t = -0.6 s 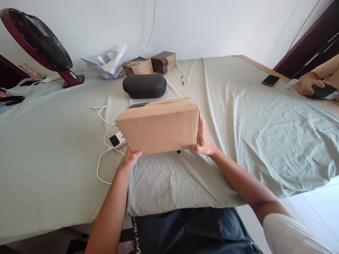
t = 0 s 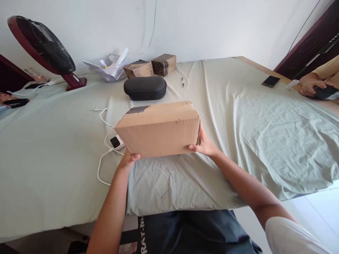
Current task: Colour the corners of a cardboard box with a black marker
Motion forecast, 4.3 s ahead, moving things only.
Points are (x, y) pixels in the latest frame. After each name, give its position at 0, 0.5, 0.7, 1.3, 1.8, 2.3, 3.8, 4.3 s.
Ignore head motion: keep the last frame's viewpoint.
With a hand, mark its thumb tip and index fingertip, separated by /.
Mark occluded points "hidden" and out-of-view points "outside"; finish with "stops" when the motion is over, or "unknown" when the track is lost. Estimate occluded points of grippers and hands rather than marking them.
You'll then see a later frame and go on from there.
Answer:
cardboard box with black-coloured corner: (159, 130) (144, 150) (147, 137) (162, 143) (159, 150) (145, 144) (159, 146) (156, 145)
black marker: (178, 151) (178, 151) hidden hidden hidden (179, 133) (190, 135) (179, 145)
right hand: (187, 149)/(192, 112) (177, 140)/(168, 159) (173, 142)/(163, 160) (178, 168)/(170, 140) (186, 159)/(168, 139) (179, 143)/(176, 142) (191, 132)/(191, 128) (171, 145)/(176, 131)

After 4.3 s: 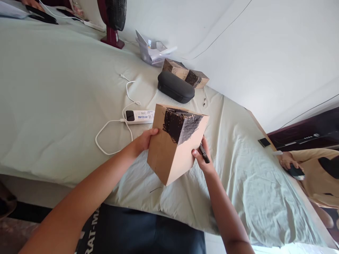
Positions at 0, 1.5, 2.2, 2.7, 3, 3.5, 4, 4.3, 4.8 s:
cardboard box with black-coloured corner: (176, 141) (178, 115) (174, 113) (173, 115) (175, 117) (178, 121) (174, 118) (175, 116) (180, 118)
black marker: (203, 153) (178, 147) (189, 155) (193, 152) (193, 148) (202, 141) (222, 137) (191, 149) (195, 167)
black marker cap: hidden hidden hidden hidden hidden hidden (195, 144) (194, 149) (193, 158)
left hand: (157, 129)/(170, 126) (176, 136)/(169, 121) (180, 142)/(165, 117) (177, 141)/(160, 111) (174, 143)/(157, 110) (168, 148)/(156, 110) (165, 144)/(152, 108) (160, 139)/(152, 107) (183, 144)/(179, 129)
right hand: (191, 149)/(194, 139) (172, 138)/(172, 135) (180, 141)/(181, 143) (185, 143)/(185, 143) (184, 139)/(185, 139) (192, 132)/(196, 131) (215, 129)/(211, 127) (190, 147)/(188, 144) (189, 163)/(189, 164)

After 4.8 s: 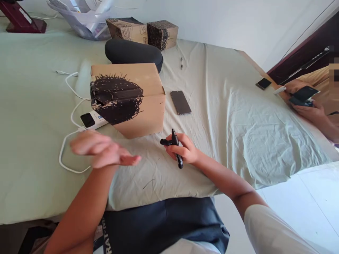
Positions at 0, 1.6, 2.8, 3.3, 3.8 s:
cardboard box with black-coloured corner: (129, 99) (129, 99) (130, 91) (125, 97) (119, 103)
black marker: (177, 149) (175, 131) stops
black marker cap: (166, 143) (168, 114) hidden hidden hidden
black smartphone with light-coloured edge: (181, 102) (181, 102) (157, 122) (126, 112) (142, 92)
left hand: (150, 130)/(139, 113) (87, 120)/(81, 101) (129, 128)/(134, 108) unknown
right hand: (170, 147)/(166, 149) (180, 122)/(171, 116) (173, 106)/(144, 123) (139, 99)/(111, 117) (156, 79)/(135, 102)

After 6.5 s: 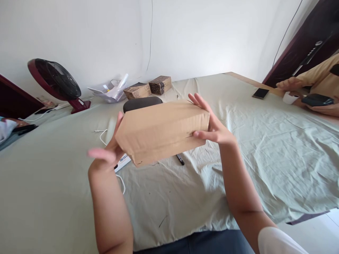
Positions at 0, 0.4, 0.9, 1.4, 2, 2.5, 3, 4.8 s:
cardboard box with black-coloured corner: (162, 131) (156, 135) (153, 135) (142, 126) (131, 119) (129, 118) (130, 118) (147, 129)
left hand: (88, 139)/(121, 114) (123, 140)/(108, 108) (128, 154)/(114, 111) (121, 153)/(101, 112) (114, 147)/(83, 111) (114, 148)/(84, 112) (114, 148)/(85, 112) (136, 160)/(109, 112)
right hand: (191, 135)/(189, 95) (184, 123)/(187, 98) (181, 138)/(184, 94) (186, 119)/(184, 103) (179, 133)/(188, 124) (179, 134)/(188, 126) (179, 133)/(189, 122) (164, 153)/(173, 94)

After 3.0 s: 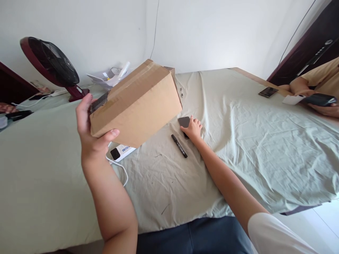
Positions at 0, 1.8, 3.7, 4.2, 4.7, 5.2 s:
cardboard box with black-coloured corner: (138, 106) (157, 118) (159, 121) (148, 113) (156, 121) (153, 127)
left hand: (121, 136)/(91, 96) (142, 150)/(118, 97) (77, 113)/(117, 112) (119, 137)/(97, 95) (131, 154)/(102, 102) (132, 158)/(101, 97)
right hand: (182, 127)/(192, 116) (175, 142)/(186, 82) (207, 128)/(199, 79) (191, 119)/(186, 86) (188, 132)/(187, 85) (186, 139)/(192, 86)

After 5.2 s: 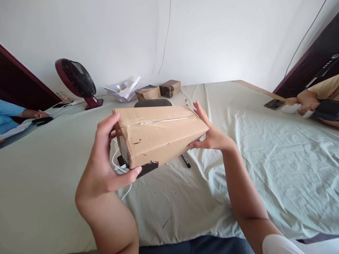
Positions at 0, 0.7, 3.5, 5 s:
cardboard box with black-coloured corner: (159, 137) (160, 139) (160, 148) (134, 166)
black marker: (186, 160) (186, 160) hidden (160, 204)
left hand: (138, 164)/(119, 112) (140, 151)/(138, 118) (147, 153)/(149, 131) (160, 173)/(117, 163)
right hand: (189, 149)/(195, 100) (186, 161)/(177, 112) unknown

